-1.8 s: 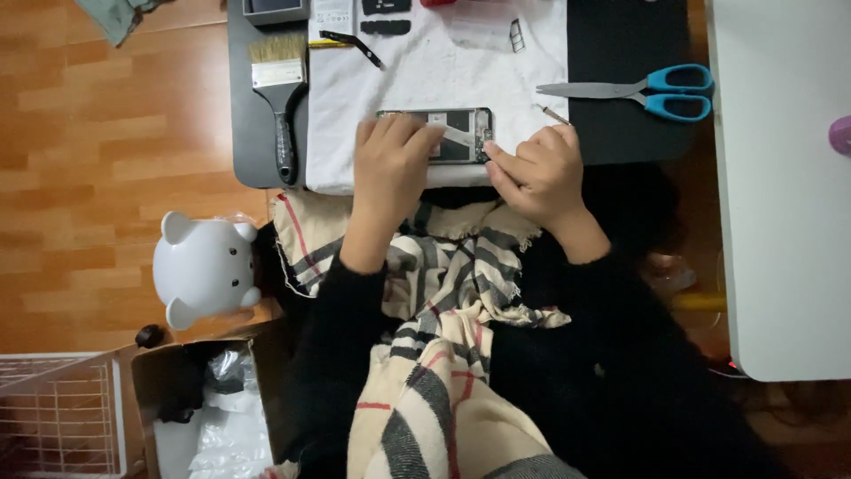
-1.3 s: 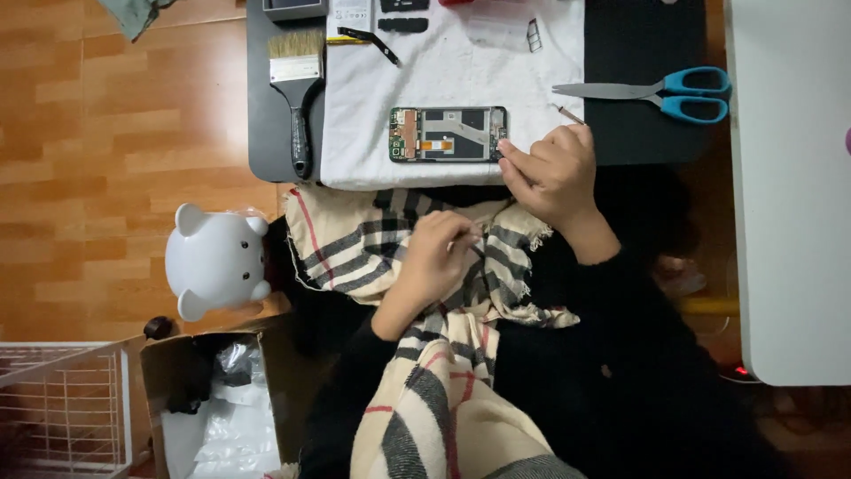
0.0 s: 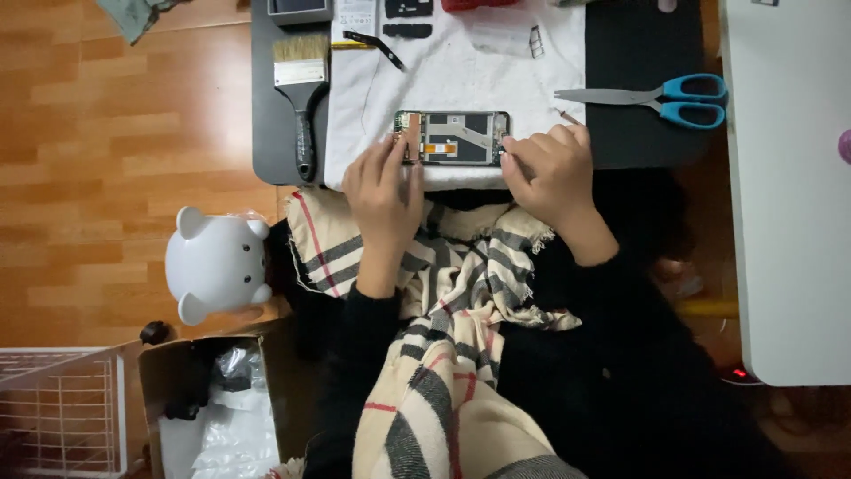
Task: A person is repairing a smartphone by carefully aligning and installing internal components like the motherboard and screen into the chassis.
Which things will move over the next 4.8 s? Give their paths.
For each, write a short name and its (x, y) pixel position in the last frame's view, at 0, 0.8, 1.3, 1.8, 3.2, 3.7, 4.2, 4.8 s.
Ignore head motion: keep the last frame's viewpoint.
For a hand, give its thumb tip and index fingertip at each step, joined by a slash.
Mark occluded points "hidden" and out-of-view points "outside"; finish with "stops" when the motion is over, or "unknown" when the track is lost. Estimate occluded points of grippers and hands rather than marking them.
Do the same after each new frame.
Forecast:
black flex ribbon cable: (378, 43) (378, 43) (376, 42) (462, 109) (462, 118) (460, 121) (455, 120) (479, 123)
left hand: (417, 163)/(403, 140) (438, 180)/(417, 144) (347, 40)/(348, 44) (434, 113)/(440, 114) (409, 132)/(401, 124) (415, 142)/(412, 126) (436, 150)/(430, 128) (449, 145)/(437, 145)
right hand: (504, 152)/(507, 151) (529, 138)/(537, 101) (539, 128)/(542, 100) (459, 132)/(465, 60) (474, 113)/(474, 134) (472, 117)/(472, 137) (471, 114)/(476, 137) (510, 100)/(508, 101)

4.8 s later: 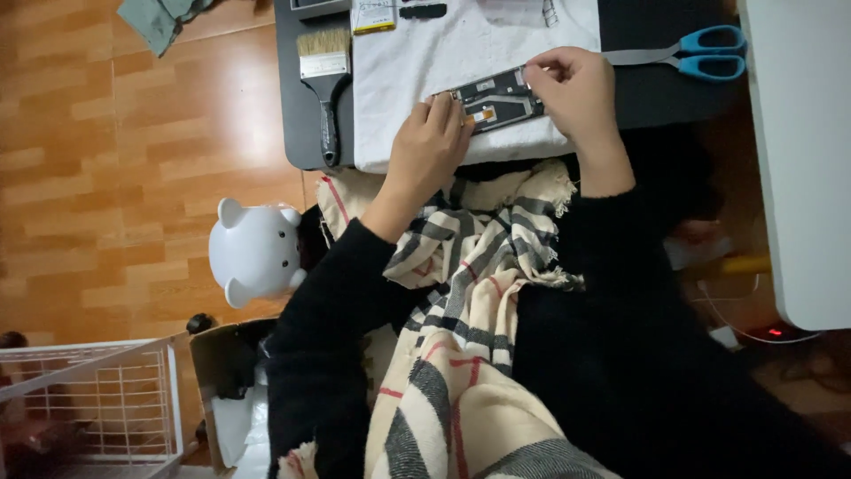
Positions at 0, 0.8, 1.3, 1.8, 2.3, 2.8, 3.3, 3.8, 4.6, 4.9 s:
left hand: (471, 115)/(459, 117) (466, 123)/(461, 103) (466, 120)/(462, 104) (474, 126)/(462, 102) (477, 132)/(461, 98) (477, 135)/(458, 101) (472, 138)/(458, 101) (532, 121)/(518, 89) (520, 120)/(517, 98) (519, 121)/(517, 107)
right hand: (527, 67)/(524, 70) (554, 93)/(526, 87) (549, 91)/(530, 98) (553, 96)/(529, 101) (553, 92)/(532, 86) (551, 92)/(527, 90) (550, 97)/(528, 96) (557, 90)/(531, 99) (546, 86)/(524, 67) (548, 91)/(528, 90)

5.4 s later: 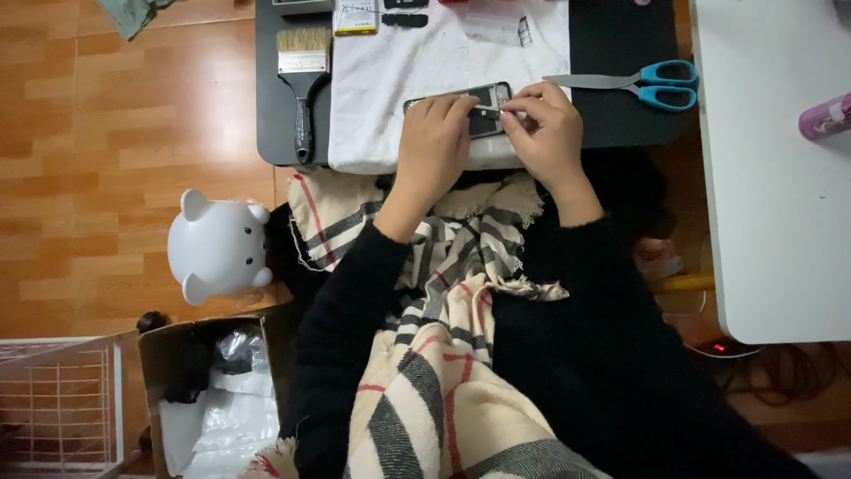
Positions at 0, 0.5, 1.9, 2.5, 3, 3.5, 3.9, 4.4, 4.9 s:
black flex ribbon cable: (475, 108) (479, 110) (476, 109) (460, 105) (458, 107) (454, 107) hidden hidden hidden
left hand: (459, 117)/(474, 101) (453, 115)/(487, 105) (455, 111)/(480, 101) (497, 126)/(493, 112) stops
right hand: (503, 113)/(501, 108) (516, 108)/(507, 100) (520, 118)/(501, 112) (516, 109)/(510, 118) (505, 105)/(502, 78) (502, 100)/(497, 92) (500, 101)/(500, 94) (506, 102)/(505, 98) (501, 99)/(500, 91)

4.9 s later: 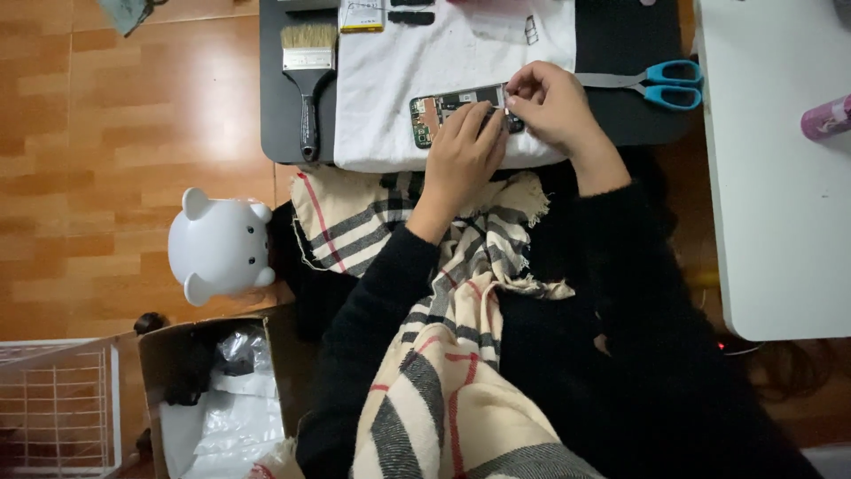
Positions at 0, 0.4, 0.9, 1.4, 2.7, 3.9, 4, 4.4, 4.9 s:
left hand: (504, 126)/(498, 115) (505, 124)/(500, 112) (505, 131)/(504, 105) (506, 127)/(507, 108) (502, 128)/(501, 120) (515, 138)/(509, 120) (513, 148)/(508, 121) (506, 145)/(503, 125) (498, 142)/(506, 120)
right hand: (508, 99)/(508, 91) (509, 98)/(511, 95) (529, 117)/(517, 114) (521, 123)/(517, 119) (523, 129)/(522, 121) stops

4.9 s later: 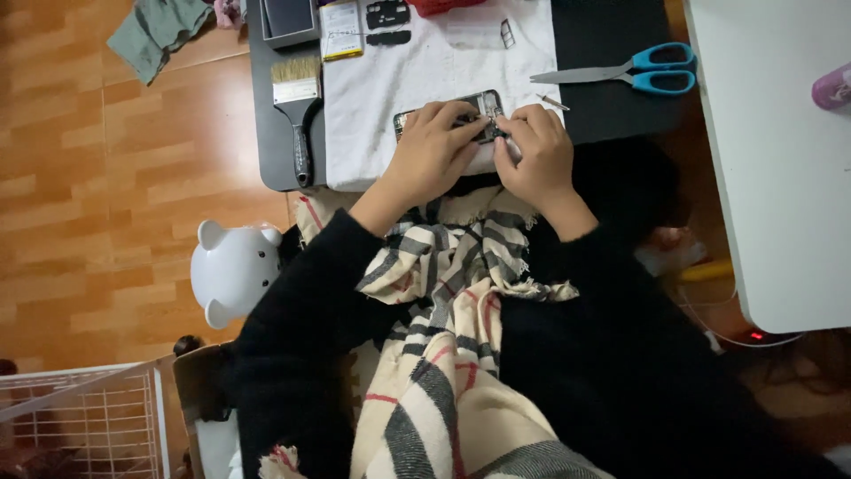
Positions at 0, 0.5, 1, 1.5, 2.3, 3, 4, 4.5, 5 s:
left hand: (475, 147)/(482, 125) (474, 121)/(479, 121) (478, 122)/(474, 123) (476, 122)/(473, 121) (482, 132)/(480, 123) (485, 133)/(484, 118) (484, 135)/(500, 132) (495, 134)/(498, 134) (475, 119)/(482, 109)

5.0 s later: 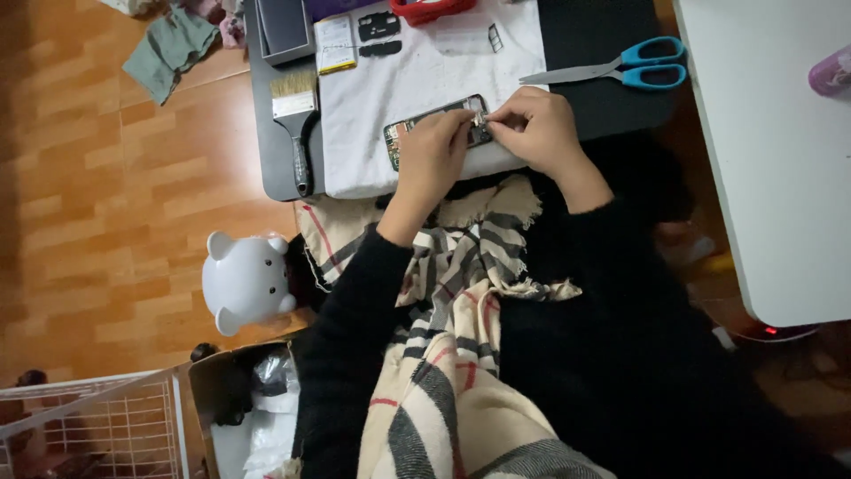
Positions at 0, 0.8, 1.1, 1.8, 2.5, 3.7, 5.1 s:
left hand: (466, 123)/(473, 112) (461, 134)/(464, 134) (464, 128)/(459, 128) (461, 108)/(460, 120) (472, 111)/(469, 119) (470, 118)/(463, 120) (470, 118)/(462, 123)

